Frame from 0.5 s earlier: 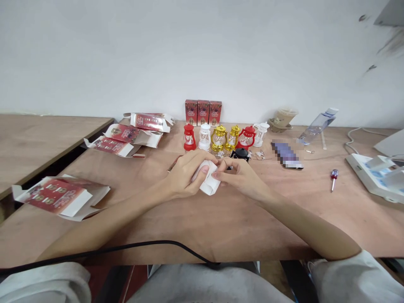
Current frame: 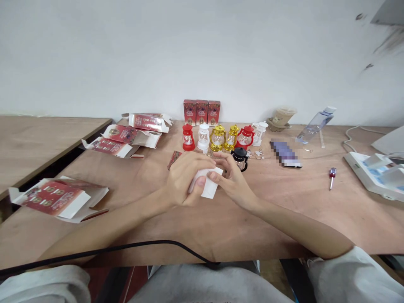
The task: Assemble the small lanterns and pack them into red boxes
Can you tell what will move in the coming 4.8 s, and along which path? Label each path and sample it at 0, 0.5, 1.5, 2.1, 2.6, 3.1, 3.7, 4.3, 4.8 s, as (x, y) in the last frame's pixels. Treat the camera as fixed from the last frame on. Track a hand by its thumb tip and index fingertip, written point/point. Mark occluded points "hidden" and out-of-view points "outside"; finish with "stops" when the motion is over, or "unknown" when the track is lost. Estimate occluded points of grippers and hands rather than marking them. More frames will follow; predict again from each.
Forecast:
red cardboard lantern box: (205, 181) (222, 162) (206, 166) stops
small black lantern: (240, 159) (236, 164) (231, 170) (236, 174) (221, 139) (208, 146) (208, 144) (205, 144) (205, 151)
left hand: (205, 183)/(217, 172) (212, 187)/(211, 153) (205, 176)/(190, 152) (206, 179)/(195, 152) stops
right hand: (210, 169)/(213, 157) (215, 166)/(227, 135) (219, 159)/(219, 147) (235, 181)/(227, 165) (218, 143)/(221, 119) (206, 156)/(205, 138) (205, 150)/(202, 136) (208, 154)/(199, 144) (211, 154)/(201, 155)

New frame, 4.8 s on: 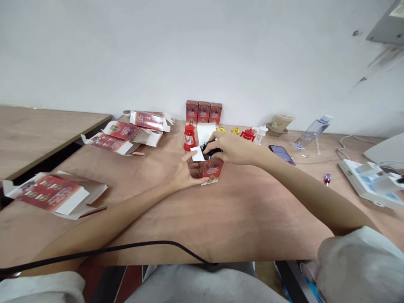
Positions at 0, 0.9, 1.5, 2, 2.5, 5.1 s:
red cardboard lantern box: (210, 168) (212, 168) (212, 169) (211, 169) (232, 142) (226, 117)
small black lantern: (210, 151) (215, 157) hidden hidden hidden hidden
left hand: (207, 180)/(197, 151) (208, 180)/(207, 155) (207, 180)/(203, 154) (209, 180)/(199, 147) (210, 178)/(208, 150) unknown
right hand: (215, 154)/(204, 155) (226, 136)/(220, 137) (212, 162)/(201, 149) (210, 170)/(198, 155) (233, 142)/(227, 114) unknown

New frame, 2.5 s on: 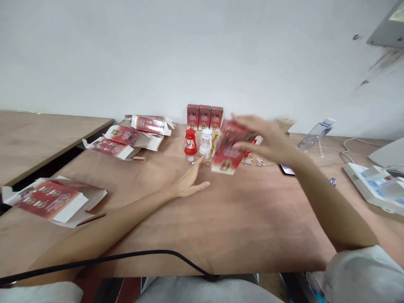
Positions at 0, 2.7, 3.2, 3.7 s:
red cardboard lantern box: (231, 147) (226, 121) stops

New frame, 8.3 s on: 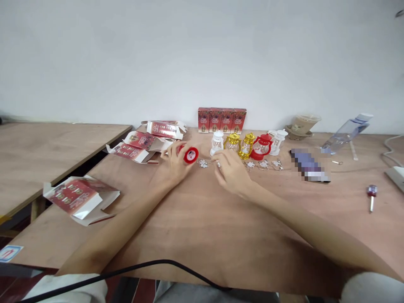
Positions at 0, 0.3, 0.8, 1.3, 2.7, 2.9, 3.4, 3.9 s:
small slim red lantern: (188, 154) (190, 156) (197, 162) (215, 179) (219, 184) (223, 183) (224, 185) (218, 180)
small white battery cover: (203, 163) (207, 172) (213, 189) (229, 195) stops
left hand: (194, 157)/(191, 147) (196, 160)/(193, 149) (203, 166)/(200, 155) (222, 186)/(222, 170) (224, 191)/(223, 171) (225, 191)/(228, 173) (223, 192)/(230, 175) (216, 186)/(223, 170)
right hand: (212, 168)/(207, 162) (207, 169)/(200, 164) (223, 202)/(210, 194) (232, 200)/(223, 199) (234, 194)/(229, 196) (235, 190)/(234, 190) (229, 186)/(233, 188) (226, 203)/(224, 200)

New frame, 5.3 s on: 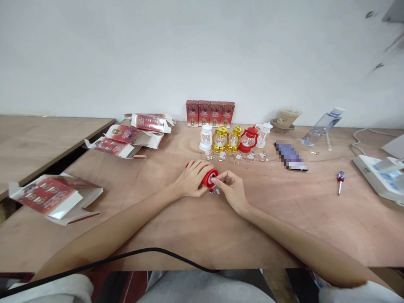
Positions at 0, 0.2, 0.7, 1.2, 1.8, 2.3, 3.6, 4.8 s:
small slim red lantern: (210, 178) (206, 174) (204, 172) (208, 176) (212, 179) (211, 182) (204, 169) (212, 179)
left hand: (208, 184)/(215, 170) (206, 180)/(212, 164) (203, 178)/(208, 164) (209, 182)/(214, 165) (213, 185)/(216, 170) (213, 186)/(215, 175) (210, 176)/(205, 158) (216, 187)/(216, 170)
right hand: (212, 178)/(216, 182) (217, 178)/(217, 186) (215, 190)/(209, 194) (214, 181)/(215, 185) (216, 179)/(217, 183) (212, 183)/(221, 180) (218, 181)/(216, 178) (220, 181)/(219, 181)

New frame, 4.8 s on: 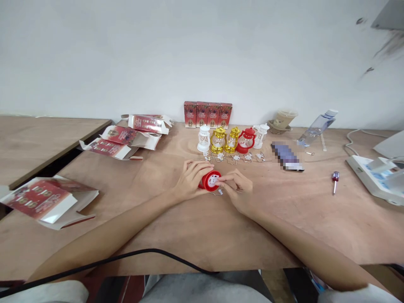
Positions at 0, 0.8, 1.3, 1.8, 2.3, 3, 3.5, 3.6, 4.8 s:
left hand: (215, 188)/(214, 171) (214, 186)/(213, 168) (214, 185)/(213, 169) (215, 188)/(215, 171) (215, 189)/(216, 171) (215, 189)/(216, 169) (211, 186)/(215, 162) (209, 187)/(214, 163) (215, 195)/(218, 176)
right hand: (218, 182)/(217, 182) (224, 183)/(215, 183) (224, 179)/(218, 178) (222, 182)/(217, 174) (220, 182)/(216, 177) (218, 187)/(212, 182) (221, 181)/(215, 181) (221, 180)/(216, 180) (221, 182)/(217, 185)

